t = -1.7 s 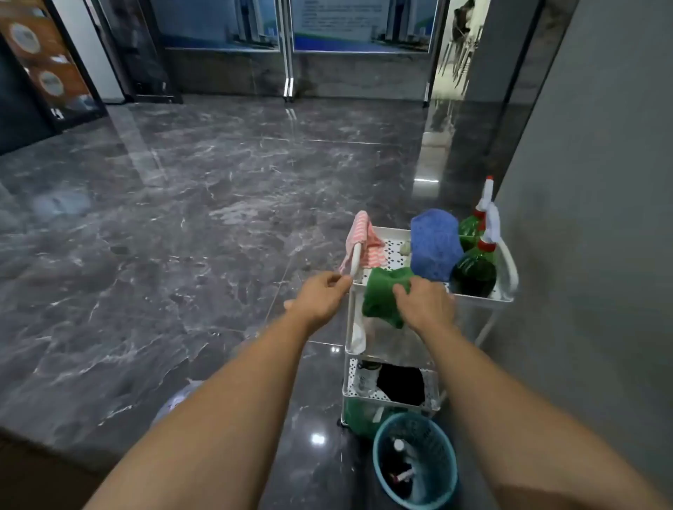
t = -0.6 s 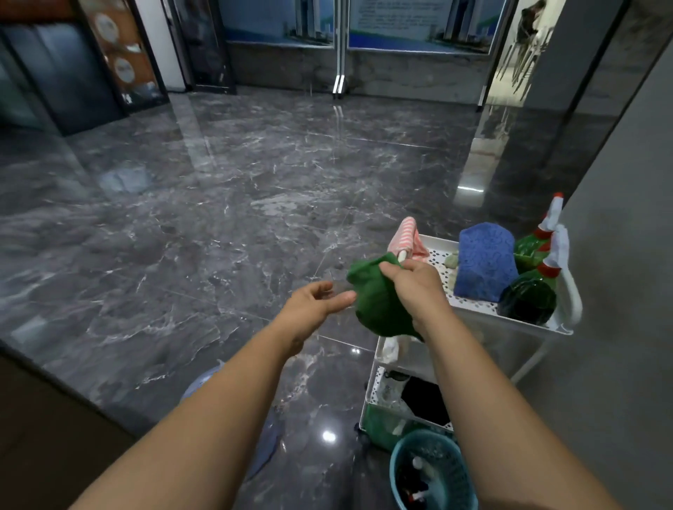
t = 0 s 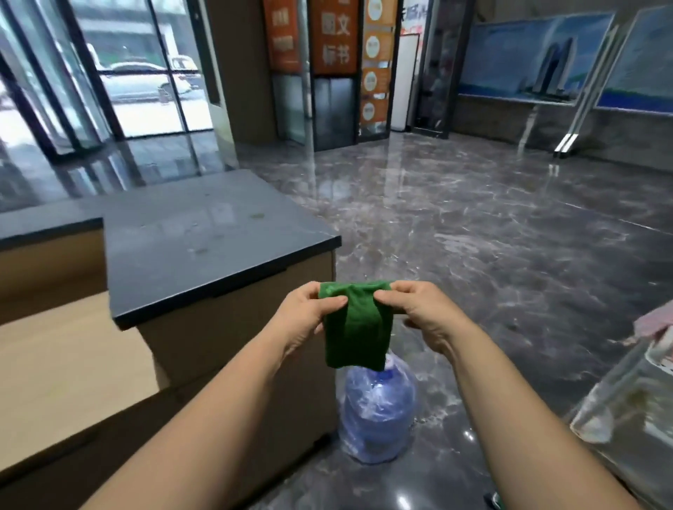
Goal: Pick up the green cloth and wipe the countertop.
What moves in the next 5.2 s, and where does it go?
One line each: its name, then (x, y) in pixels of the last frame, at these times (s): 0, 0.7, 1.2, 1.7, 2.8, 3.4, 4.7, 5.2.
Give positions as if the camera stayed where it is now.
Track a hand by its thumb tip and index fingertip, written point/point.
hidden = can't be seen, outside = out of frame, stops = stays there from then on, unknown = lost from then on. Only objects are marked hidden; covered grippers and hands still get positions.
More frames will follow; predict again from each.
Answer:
green cloth: (357, 324) (138, 420) (66, 445) (46, 394) (77, 381) (130, 356) outside (50, 362)
left hand: (346, 304)/(344, 294) (89, 414)/(92, 396) (11, 437)/(6, 427) (15, 378)/(7, 373) outside outside outside outside
right hand: (374, 296)/(376, 298) (143, 382)/(156, 378) (68, 398)/(86, 396) (61, 350)/(70, 356) (43, 378)/(66, 349) (107, 351)/(128, 327) outside (24, 357)/(52, 331)

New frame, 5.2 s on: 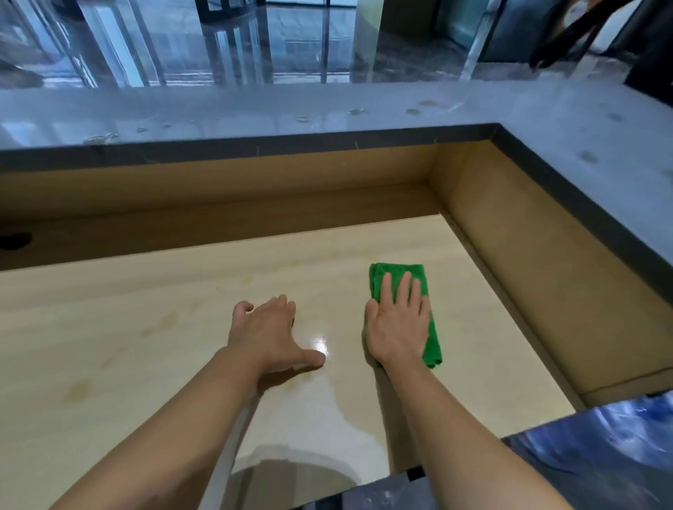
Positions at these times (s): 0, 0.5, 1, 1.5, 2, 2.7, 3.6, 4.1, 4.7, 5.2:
green cloth: (405, 313) (451, 284) (331, 282) (424, 254) (385, 244) (347, 222) (393, 211) (312, 232) (368, 221) (185, 245)
left hand: (324, 352)/(291, 328) (302, 322)/(284, 311) (304, 326)/(287, 302) (303, 323)/(291, 290) (308, 310)/(285, 298) (306, 286)/(271, 239) (306, 286)/(271, 233) (306, 286)/(271, 231) (268, 260)/(233, 219) (143, 312)/(130, 273)
right hand: (376, 297)/(395, 270) (427, 271)/(434, 247) (302, 275)/(306, 247) (402, 240)/(416, 222) (364, 234)/(364, 213) (328, 218)/(325, 202) (379, 203)/(381, 185) (288, 226)/(287, 211) (344, 210)/(351, 192) (158, 252)/(155, 223)

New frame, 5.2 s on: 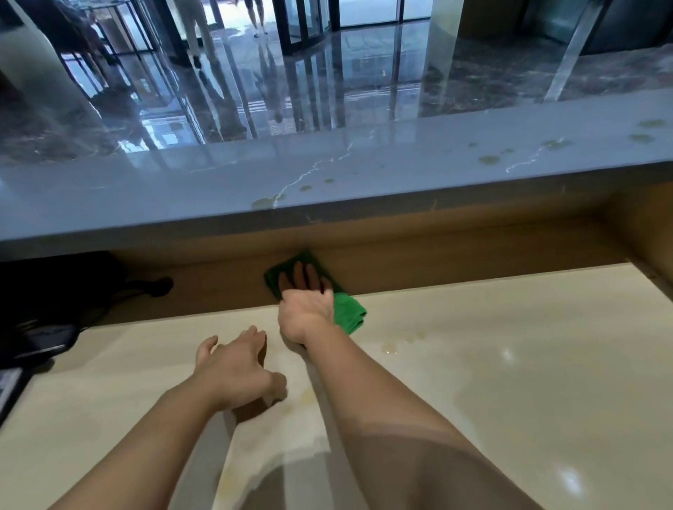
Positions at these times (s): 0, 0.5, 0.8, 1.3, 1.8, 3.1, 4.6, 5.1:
green cloth: (314, 295) (442, 284) (468, 301) (361, 321) (473, 341) (345, 424) (394, 464) (542, 472)
left hand: (287, 384)/(266, 329) (307, 427)/(263, 327) (307, 427)/(264, 327) (306, 428)/(263, 328) (309, 428)/(264, 327) outside/(207, 443) outside/(211, 443) outside/(214, 456)
right hand: (289, 304)/(285, 270) (418, 278)/(423, 280) (439, 283)/(453, 268) (337, 325)/(332, 293) (439, 321)/(463, 297) (298, 422)/(311, 373) (358, 467)/(356, 409) (497, 447)/(522, 404)

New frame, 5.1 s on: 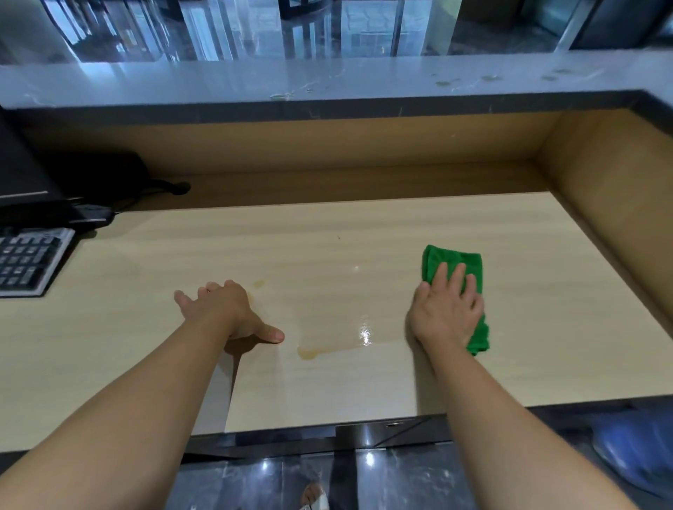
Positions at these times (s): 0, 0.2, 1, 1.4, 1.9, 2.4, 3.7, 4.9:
green cloth: (455, 299) (379, 311) (492, 330) (342, 354) (504, 344) (364, 350) (181, 344) (284, 230)
left hand: (286, 337)/(228, 295) (283, 335)/(227, 288) (289, 390)/(271, 328) (289, 391)/(269, 333) (290, 389)/(269, 331) (240, 359)/(230, 306) (129, 372)/(127, 303) (199, 299)/(179, 263)
right hand: (428, 282)/(449, 262) (350, 295)/(376, 271) (463, 316)/(481, 291) (308, 354)/(328, 314) (481, 341)/(487, 306) (328, 335)/(365, 311) (141, 340)/(161, 300) (257, 229)/(259, 206)

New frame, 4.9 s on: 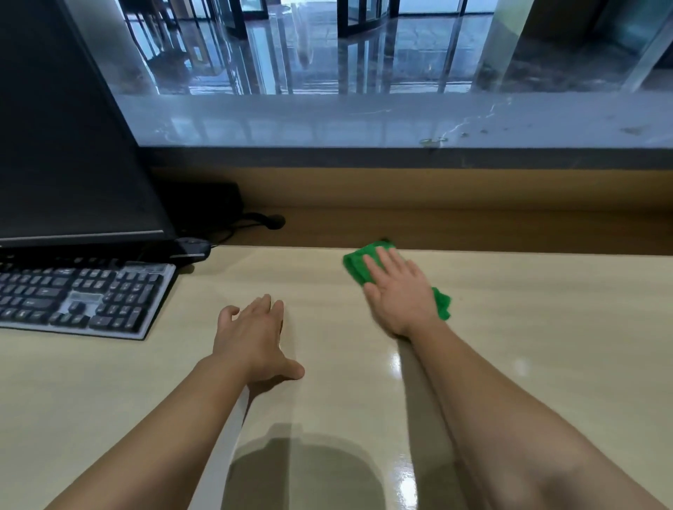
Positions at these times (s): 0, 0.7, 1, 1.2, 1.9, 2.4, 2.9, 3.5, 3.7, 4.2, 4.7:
green cloth: (395, 284) (314, 267) (367, 246) (453, 248) (362, 305) (555, 358) (396, 436) (577, 413) (475, 390) (376, 404) (501, 289)
left hand: (308, 365)/(284, 315) (304, 362)/(272, 297) (304, 361)/(271, 288) (303, 363)/(270, 291) (308, 358)/(282, 292) (340, 423)/(324, 357) (329, 488)/(317, 424) (323, 476)/(310, 433) (325, 463)/(310, 375) (347, 423)/(311, 319) (397, 329)/(335, 215)
right hand: (366, 281)/(367, 252) (282, 265)/(286, 239) (345, 238)/(343, 224) (431, 239)/(436, 228) (338, 312)/(334, 278) (521, 338)/(543, 311) (362, 451)/(364, 388) (544, 389)/(577, 362) (442, 381)/(467, 341) (381, 372)/(369, 369) (519, 246)/(511, 244)

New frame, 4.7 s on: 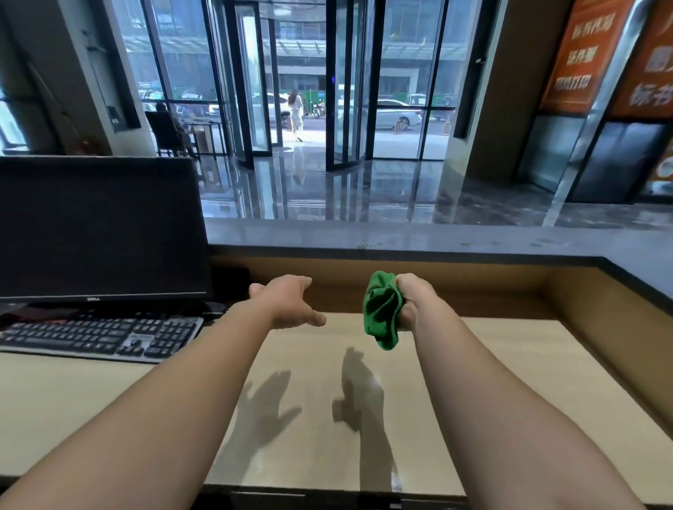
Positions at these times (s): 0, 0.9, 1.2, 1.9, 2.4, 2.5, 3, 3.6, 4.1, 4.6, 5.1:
green cloth: (383, 308) (341, 223) (319, 244) (355, 234) (294, 236) (275, 233) (321, 230) (287, 238) (279, 242) (332, 243) (255, 245)
left hand: (330, 314)/(308, 273) (286, 258)/(270, 237) (266, 249)/(253, 226) (259, 241)/(258, 235) (254, 242)/(257, 226) (253, 243)/(257, 227) (255, 243)/(258, 226) (225, 256)/(223, 235) (235, 255)/(234, 234) (237, 262)/(235, 247) (229, 262)/(228, 252)
right hand: (389, 289)/(383, 286) (344, 207)/(339, 195) (299, 236)/(297, 229) (338, 221)/(342, 213) (273, 224)/(272, 217) (254, 225)/(249, 217) (306, 218)/(306, 211) (265, 228)/(272, 217) (260, 236)/(258, 225) (313, 236)/(322, 225) (244, 254)/(237, 224)

